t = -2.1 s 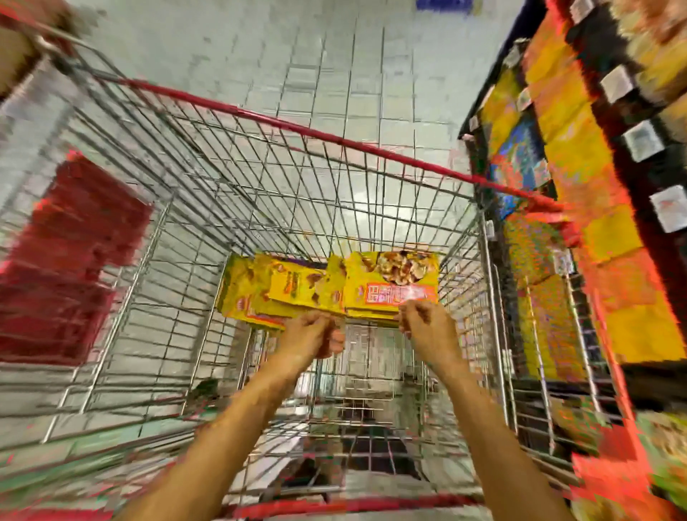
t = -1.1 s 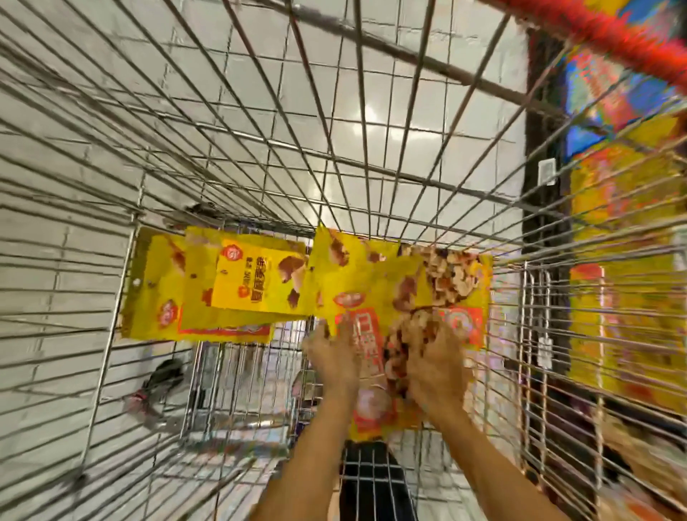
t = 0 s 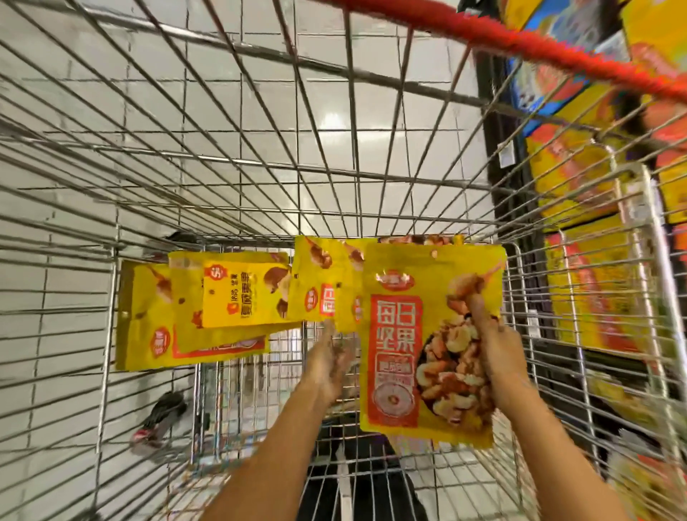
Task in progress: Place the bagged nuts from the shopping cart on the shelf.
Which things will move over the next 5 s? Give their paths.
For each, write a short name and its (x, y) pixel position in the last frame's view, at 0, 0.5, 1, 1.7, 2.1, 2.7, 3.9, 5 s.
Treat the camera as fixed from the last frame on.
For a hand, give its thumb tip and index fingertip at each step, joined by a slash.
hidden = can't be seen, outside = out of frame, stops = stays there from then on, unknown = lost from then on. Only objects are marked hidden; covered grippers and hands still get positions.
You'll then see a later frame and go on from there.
yellow mixed nut bag with red label: (429, 342) (436, 309) (437, 330) outside hidden hidden hidden hidden
yellow mixed nut bag with red label: (352, 281) (353, 281) (323, 321) (26, 501) hidden hidden hidden hidden
left hand: (333, 317)/(353, 329) (352, 326)/(361, 332) (270, 309)/(272, 308) unknown
right hand: (466, 291)/(457, 333) (473, 272)/(453, 301) (488, 277)/(486, 326) unknown

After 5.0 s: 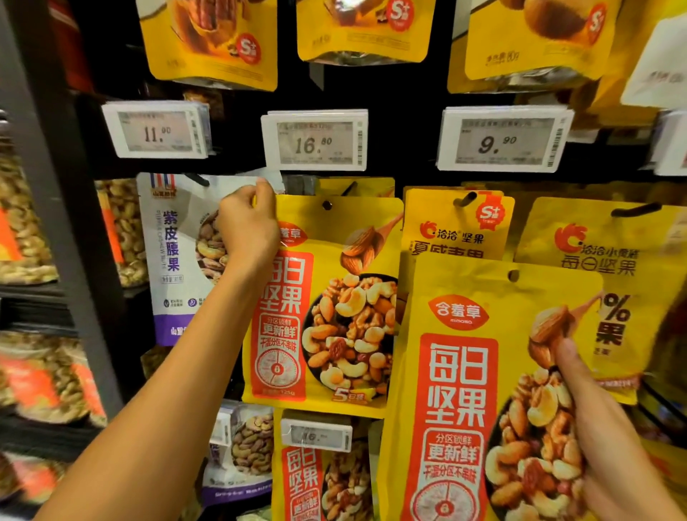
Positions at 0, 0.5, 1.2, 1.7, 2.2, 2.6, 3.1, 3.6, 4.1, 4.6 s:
yellow mixed nut bag with red label: (494, 403) (488, 412) (489, 410) (471, 393) (442, 371) (332, 313) (327, 314) (331, 306) hidden hidden
yellow mixed nut bag with red label: (325, 305) (331, 297) (337, 297) (327, 288) (327, 288) (327, 288) (327, 288) (327, 288) hidden hidden
left hand: (261, 177)/(262, 212) (266, 179)/(266, 211) (263, 198)/(265, 209) (376, 255)/(415, 299) (329, 247)/(359, 287) (246, 199)/(270, 238) (262, 210)/(277, 255) (261, 277)/(259, 265) unknown
right hand: (561, 345)/(506, 347) (576, 354)/(518, 367) (557, 355)/(505, 361) (532, 324)/(483, 340) (520, 327)/(466, 331) (400, 259)/(380, 293) (389, 276)/(385, 313) (380, 322)/(397, 303) outside unknown

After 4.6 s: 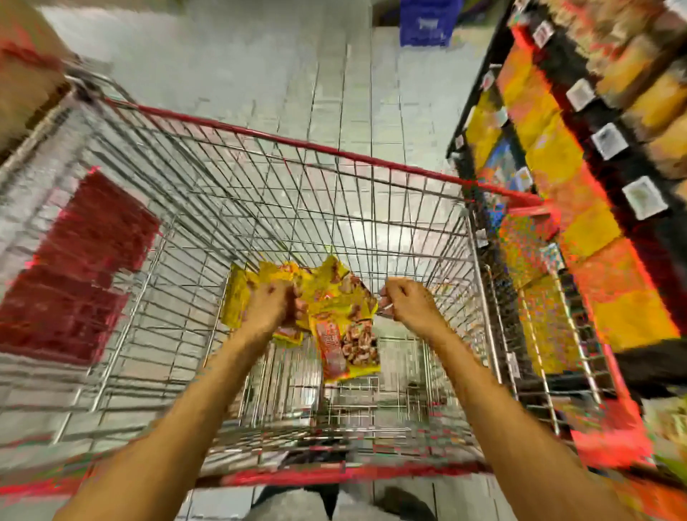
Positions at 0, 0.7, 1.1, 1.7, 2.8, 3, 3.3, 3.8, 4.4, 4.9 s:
yellow mixed nut bag with red label: (347, 342) (345, 337) (342, 311) (384, 284) (501, 247) outside hidden hidden hidden hidden
yellow mixed nut bag with red label: (338, 288) (338, 288) (338, 288) (330, 305) (359, 191) (489, 175) outside hidden hidden hidden
left hand: (287, 290)/(300, 297) (318, 318)/(316, 330) (313, 281)/(322, 294) (307, 303)/(308, 314) (295, 56)/(309, 99) outside/(495, 26) unknown
right hand: (387, 284)/(379, 302) (360, 321)/(364, 326) (359, 291)/(358, 309) (402, 262)/(398, 285) (601, 220)/(526, 252) outside unknown

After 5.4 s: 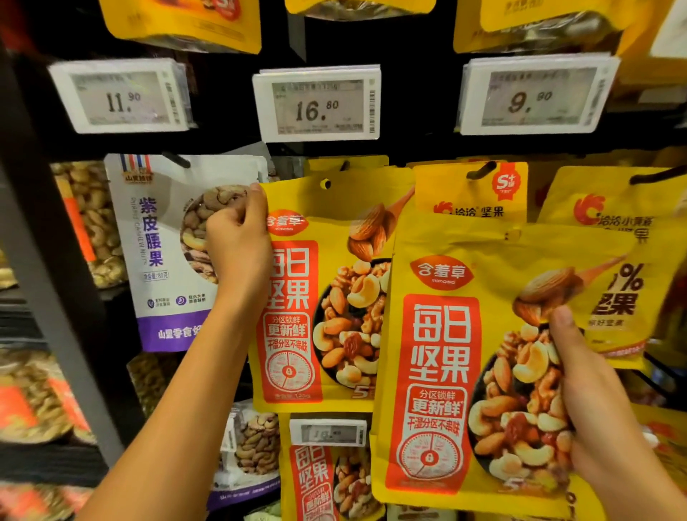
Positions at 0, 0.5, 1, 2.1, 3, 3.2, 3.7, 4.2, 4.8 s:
yellow mixed nut bag with red label: (494, 365) (471, 358) (426, 358) (343, 299) (371, 316) stops
yellow mixed nut bag with red label: (325, 290) (320, 293) (297, 302) hidden hidden hidden hidden hidden hidden
left hand: (252, 180)/(267, 224) (261, 179)/(275, 223) (261, 212)/(300, 239) (268, 183)/(276, 233) outside unknown
right hand: (552, 307)/(500, 322) (531, 300)/(483, 314) (477, 291)/(432, 312) (382, 233)/(366, 273) outside outside unknown

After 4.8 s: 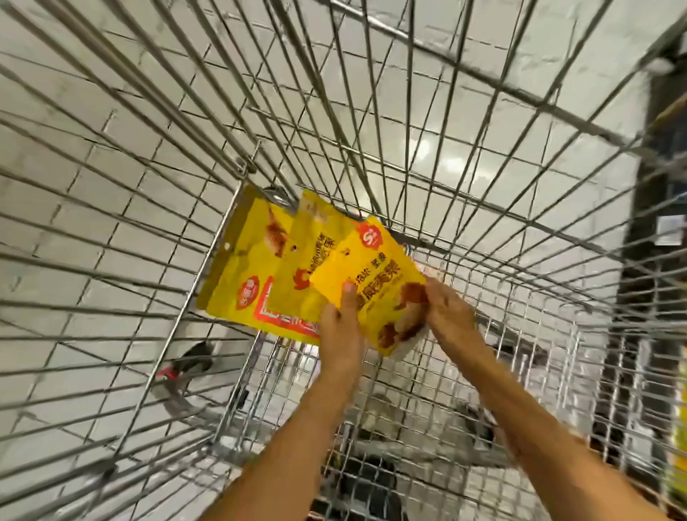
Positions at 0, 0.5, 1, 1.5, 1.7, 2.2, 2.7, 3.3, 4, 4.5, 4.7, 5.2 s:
yellow and white macadamia bag: (376, 288) (437, 342) (458, 333) (531, 313) outside hidden hidden hidden hidden hidden hidden hidden
yellow 100% nuts bag: (306, 258) (306, 258) (336, 270) (340, 252) (383, 230) hidden hidden hidden hidden hidden hidden hidden
left hand: (351, 280)/(366, 295) (394, 298)/(408, 306) (301, 287)/(297, 288) (325, 219)/(318, 227) (387, 128)/(373, 159) unknown
right hand: (431, 278)/(407, 297) (487, 361)/(452, 331) (495, 318)/(463, 324) (603, 305)/(528, 299) unknown

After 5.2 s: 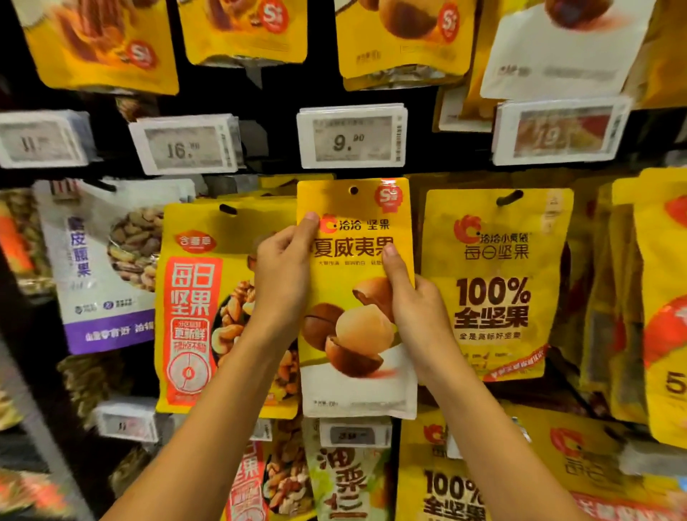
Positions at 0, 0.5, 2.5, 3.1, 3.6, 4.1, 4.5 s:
left hand: (314, 214)/(338, 231) (318, 226)/(331, 256) unknown

